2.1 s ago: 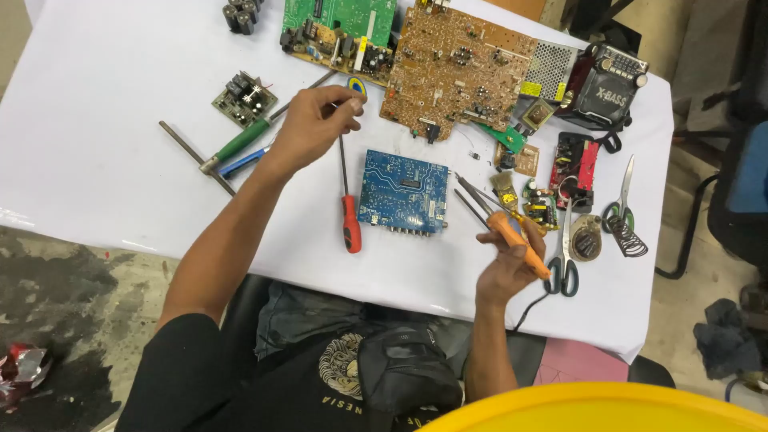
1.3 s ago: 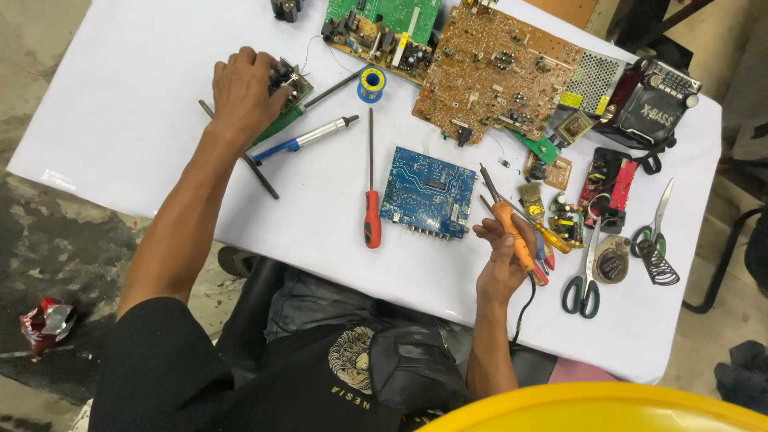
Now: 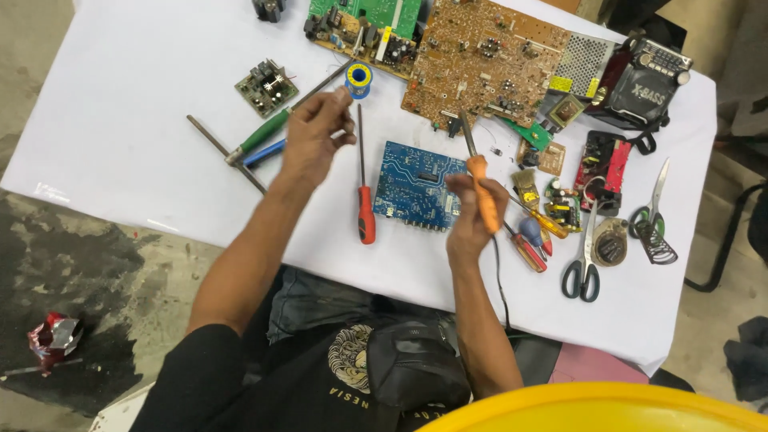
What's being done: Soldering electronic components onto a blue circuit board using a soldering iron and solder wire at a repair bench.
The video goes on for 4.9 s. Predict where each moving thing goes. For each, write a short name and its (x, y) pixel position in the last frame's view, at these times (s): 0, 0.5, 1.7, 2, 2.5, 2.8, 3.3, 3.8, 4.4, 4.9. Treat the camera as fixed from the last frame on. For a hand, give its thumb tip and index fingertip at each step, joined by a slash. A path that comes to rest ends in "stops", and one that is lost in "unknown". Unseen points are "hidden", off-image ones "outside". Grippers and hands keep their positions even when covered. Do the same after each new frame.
orange soldering iron: (478, 172) (436, 153) (438, 158) (457, 156) (456, 157) (450, 159) (462, 159) (456, 163) (472, 157) (488, 147)
strand of solder wire: (336, 74) (378, 109) (351, 139) (375, 133) (371, 130) (361, 132) (353, 143) (348, 147) (344, 150) (344, 132)
large red-handled screwdriver: (365, 199) (365, 199) (365, 199) (369, 193) (289, 139) stops
blue and silver desoldering pump: (269, 151) (269, 151) (269, 151) (269, 151) (288, 126) (282, 130) stops
left hand: (345, 91)/(347, 103) (391, 119)/(395, 123) (415, 168)/(416, 157) (380, 259)/(379, 229) (323, 199)/(329, 183) (430, 164)/(433, 151) (428, 167)/(437, 165) (425, 169)/(433, 167) (426, 165)/(432, 165) (430, 129)/(435, 127)
right hand: (471, 190)/(480, 179) (421, 177)/(437, 163) (425, 172)/(433, 166) (443, 168)/(453, 165) (441, 169)/(452, 165) (435, 172)/(447, 169) (446, 170)/(459, 165) (437, 177)/(451, 171) (455, 171)/(466, 164) (481, 161)/(489, 154)

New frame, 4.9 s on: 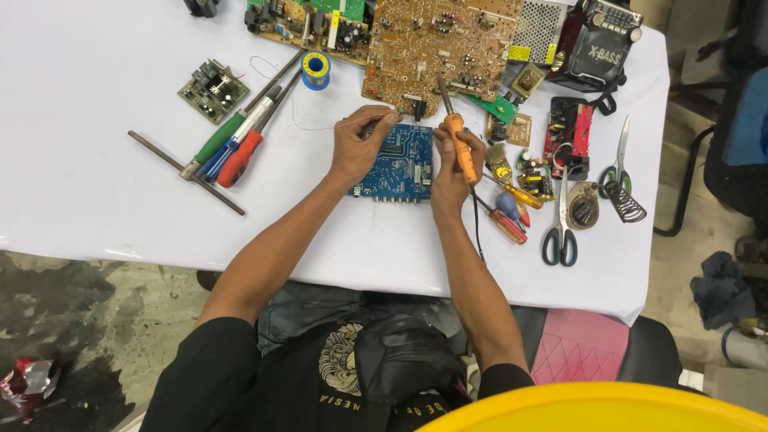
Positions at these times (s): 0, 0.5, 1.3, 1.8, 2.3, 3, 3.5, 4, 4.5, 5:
orange soldering iron: (455, 127) (444, 135) (448, 162) (427, 233) (412, 259) (463, 160) (458, 167) (434, 159) (432, 162) (429, 164)
blue circuit board: (394, 162) (394, 152) (393, 147) stops
strand of solder wire: (305, 128) (284, 136) (292, 140) (302, 127) (301, 133) (294, 137) (298, 141) (295, 135) (301, 144) (301, 147)
left hand: (394, 116)/(398, 113) (364, 114)/(369, 112) (372, 127)/(372, 123) (376, 110)/(376, 107) (375, 120)/(375, 118) (375, 126)/(376, 124) (377, 131)/(378, 126) (370, 129)/(372, 123) (375, 134)/(379, 127) (374, 133)/(378, 126)
right hand: (450, 142)/(456, 135) (440, 152)/(443, 144) (449, 183)/(449, 173) (494, 306)/(454, 267) (457, 291)/(451, 255) (476, 173)/(471, 157) (469, 173)/(466, 166) (445, 166)/(442, 156) (445, 167)/(441, 160) (440, 170)/(437, 161)

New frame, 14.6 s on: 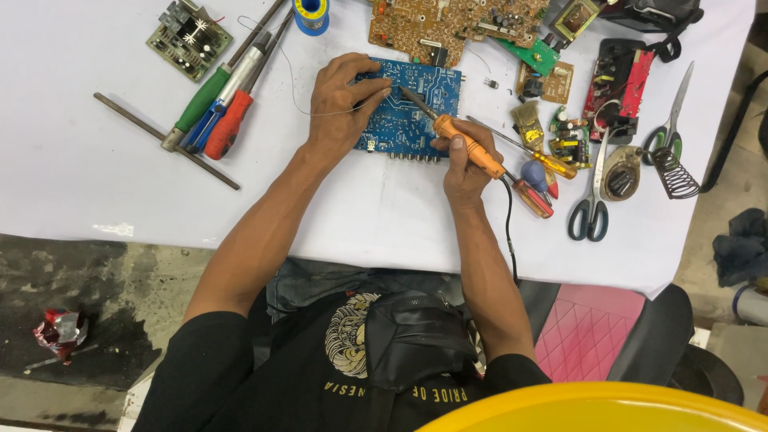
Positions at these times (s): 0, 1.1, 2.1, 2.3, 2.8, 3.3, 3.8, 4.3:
orange soldering iron: (445, 127) (449, 128) (446, 128) (446, 128) (446, 128) (448, 127) (462, 141) (452, 149)
left hand: (387, 89)/(388, 80) (389, 89)/(389, 78) (388, 88)/(389, 78) (388, 88)/(388, 78) (388, 87)/(388, 78) (386, 89)/(384, 82) (391, 112)/(389, 108) (384, 119)/(383, 114)
right hand: (459, 136)/(456, 124) (462, 138)/(459, 124) (460, 138)/(457, 124) (461, 136)/(456, 124) (459, 136)/(456, 124) (461, 134)/(459, 122) (482, 147)/(473, 137) (471, 155)/(462, 143)

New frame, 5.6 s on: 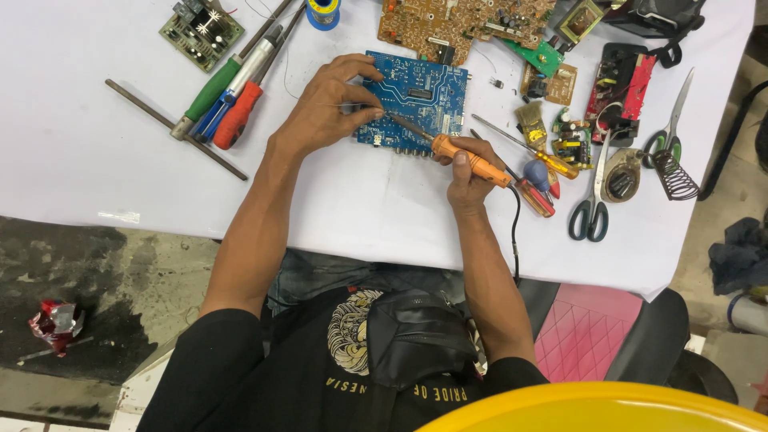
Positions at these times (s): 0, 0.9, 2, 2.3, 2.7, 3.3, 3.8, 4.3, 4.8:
right hand: (462, 150)/(453, 140) (465, 154)/(456, 144) (460, 153)/(452, 143) (459, 154)/(452, 142) (460, 154)/(453, 142) (461, 153)/(455, 142) (460, 151)/(453, 142) (445, 153)/(446, 145) (430, 156)/(439, 151)

